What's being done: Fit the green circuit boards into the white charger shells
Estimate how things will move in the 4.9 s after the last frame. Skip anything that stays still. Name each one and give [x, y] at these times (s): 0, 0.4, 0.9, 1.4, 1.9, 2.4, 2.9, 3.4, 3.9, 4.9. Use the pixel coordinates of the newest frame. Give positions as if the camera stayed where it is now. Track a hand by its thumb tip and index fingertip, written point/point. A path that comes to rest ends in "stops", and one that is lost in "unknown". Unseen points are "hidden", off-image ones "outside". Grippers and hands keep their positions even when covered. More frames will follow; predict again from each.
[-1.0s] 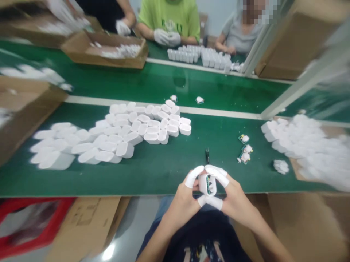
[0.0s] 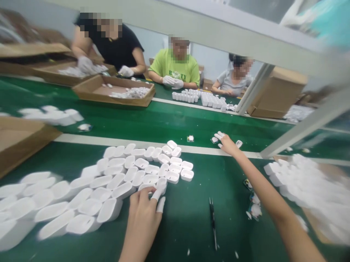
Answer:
white charger shell: [161, 185] [164, 197] outside outside outside outside outside outside outside [225, 234]
green circuit board: [215, 140] [219, 148] outside outside outside outside outside outside outside [235, 261]
left hand: [158, 198]/[160, 197] [159, 207]/[164, 201] outside/[213, 239] outside outside outside outside outside outside [204, 249]/[213, 224]
right hand: [216, 143]/[217, 136] [218, 144]/[219, 143] outside/[253, 257] outside outside outside outside outside outside [219, 229]/[216, 206]

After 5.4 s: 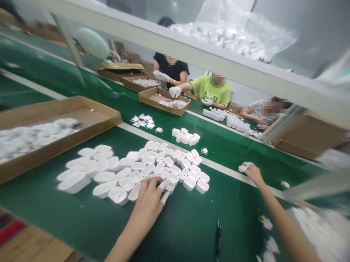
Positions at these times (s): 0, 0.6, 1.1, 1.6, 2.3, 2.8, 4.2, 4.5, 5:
white charger shell: [244, 168] [259, 174] stops
white charger shell: [168, 186] [171, 212] [170, 226] outside outside outside outside outside outside
green circuit board: [205, 151] [212, 153] [222, 158] [258, 248] outside outside outside outside outside
left hand: [157, 193]/[165, 193] [167, 212]/[174, 204] [165, 241]/[177, 209] outside/[211, 238] outside outside outside outside outside
right hand: [241, 166]/[243, 164] [209, 160]/[209, 155] [217, 160]/[218, 157] [250, 251]/[247, 234] outside outside outside outside outside

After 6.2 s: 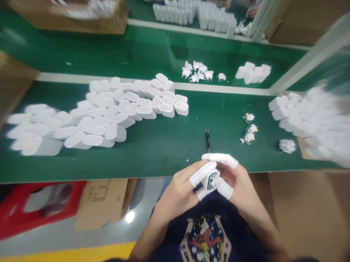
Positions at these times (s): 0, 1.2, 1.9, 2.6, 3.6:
black tweezers: [208, 140] [208, 140] [208, 140] [208, 140] [255, 178]
right hand: [206, 178]/[204, 160] [207, 188]/[201, 160] [210, 185]/[201, 161] [211, 176]/[204, 160] [243, 175]/[244, 176]

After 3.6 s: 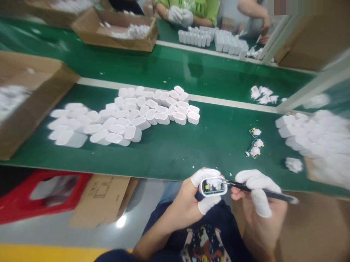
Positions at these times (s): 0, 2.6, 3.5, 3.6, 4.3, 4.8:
white charger shell: [213, 187] [212, 206] [212, 212] [212, 210] [208, 208] [212, 209]
green circuit board: [213, 188] [212, 205] [211, 211] [212, 208] [208, 207] [211, 206]
black tweezers: [259, 191] hidden hidden hidden [224, 206] [225, 204]
left hand: [222, 195]/[221, 178] [218, 212]/[222, 198] [218, 216]/[215, 201] [218, 215]/[215, 200] [215, 204]/[220, 191] [216, 201]/[220, 187]

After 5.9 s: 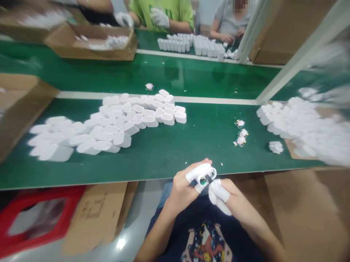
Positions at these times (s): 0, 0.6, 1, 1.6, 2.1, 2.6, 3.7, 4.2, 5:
white charger shell: [206, 178] [207, 176] [200, 166] [202, 142] [233, 90] [248, 91] stops
green circuit board: [205, 180] [207, 177] [200, 166] [206, 140] hidden hidden hidden hidden hidden
black tweezers: [210, 180] [216, 176] [212, 151] [209, 148] [206, 145] stops
white charger shell: [121, 139] [121, 139] [121, 139] [121, 139] [127, 140] [163, 142] [201, 162] [195, 157] [197, 158]
green circuit board: [149, 87] [149, 87] [149, 87] [149, 87] [149, 87] [160, 49] [204, 156] [206, 178] [199, 173]
left hand: [208, 177]/[212, 166] [207, 174]/[212, 165] [205, 169]/[202, 162] [196, 153]/[195, 139] [128, 151]/[128, 149] [167, 151]/[166, 140] [214, 173]/[215, 156] [203, 170]/[202, 151] [205, 172]/[203, 150]
right hand: [204, 185]/[215, 205] [214, 174]/[218, 197] [212, 153]/[211, 157] [197, 141]/[205, 143] [227, 88]/[229, 85] [187, 89]/[188, 89] [210, 152]/[208, 140] [206, 176]/[204, 161] [197, 174]/[194, 152]

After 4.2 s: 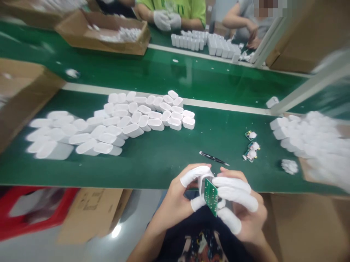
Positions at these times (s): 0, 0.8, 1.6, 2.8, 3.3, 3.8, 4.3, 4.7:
white charger shell: [205, 186] [208, 187] [214, 196] [213, 192] [213, 194] [215, 191] [216, 195] [216, 195]
green circuit board: [211, 196] [204, 191] [210, 194] [213, 192] [211, 193] [214, 191] [214, 194] [216, 194]
left hand: [210, 194]/[212, 172] [212, 195]/[212, 171] [209, 194]/[216, 181] [213, 196]/[217, 178] [215, 200]/[215, 178] [215, 197]/[218, 177] [217, 201]/[218, 180] [219, 205]/[220, 179]
right hand: [215, 206]/[216, 192] [204, 201]/[205, 181] [200, 201]/[206, 171] [206, 196]/[205, 170] [217, 197]/[210, 170] [211, 198]/[207, 171] [214, 197]/[210, 173] [223, 202]/[215, 172]

